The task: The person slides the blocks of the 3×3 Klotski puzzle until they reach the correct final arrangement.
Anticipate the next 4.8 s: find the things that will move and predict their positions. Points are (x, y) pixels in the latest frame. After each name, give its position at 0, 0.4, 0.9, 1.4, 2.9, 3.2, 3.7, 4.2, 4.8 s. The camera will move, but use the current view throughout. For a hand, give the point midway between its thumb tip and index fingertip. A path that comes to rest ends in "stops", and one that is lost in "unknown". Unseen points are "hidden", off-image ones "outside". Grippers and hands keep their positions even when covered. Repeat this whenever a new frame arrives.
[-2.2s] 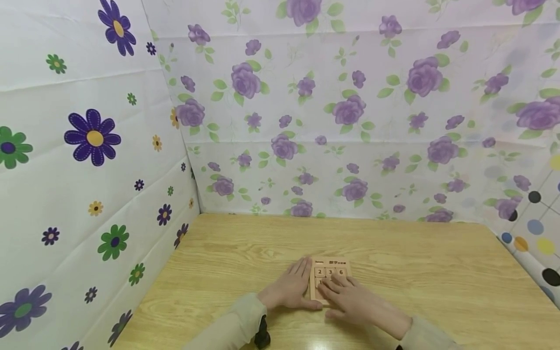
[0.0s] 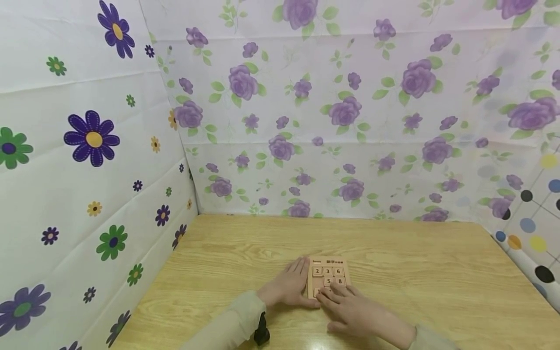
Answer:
right hand: (318, 308) (317, 306) (317, 298) (316, 291) (312, 282) (313, 284) (313, 286) (314, 288) (314, 291)

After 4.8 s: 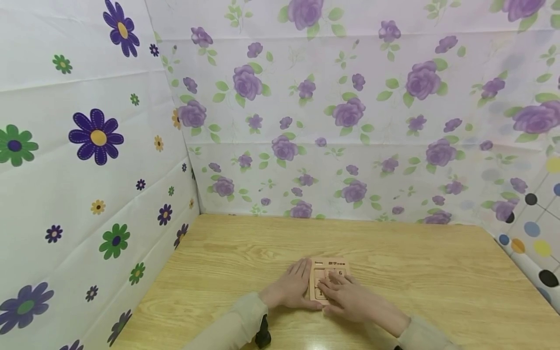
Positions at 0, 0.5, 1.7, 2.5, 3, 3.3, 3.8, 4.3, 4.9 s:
right hand: (316, 292) (316, 292) (323, 283) (322, 282) (320, 282) (318, 282) (314, 282) (312, 280) (318, 280)

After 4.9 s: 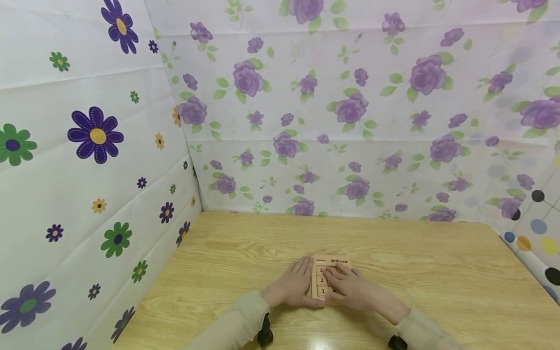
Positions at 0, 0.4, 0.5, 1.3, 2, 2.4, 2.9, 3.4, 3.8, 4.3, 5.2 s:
right hand: (320, 279) (325, 279) (327, 279) (335, 279) unknown

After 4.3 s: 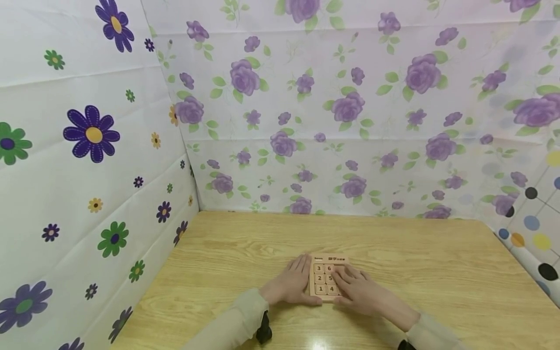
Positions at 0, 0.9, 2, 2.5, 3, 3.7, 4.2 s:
right hand: (328, 281) (335, 290) (334, 283) (333, 279) (333, 279) (333, 280) (334, 288)

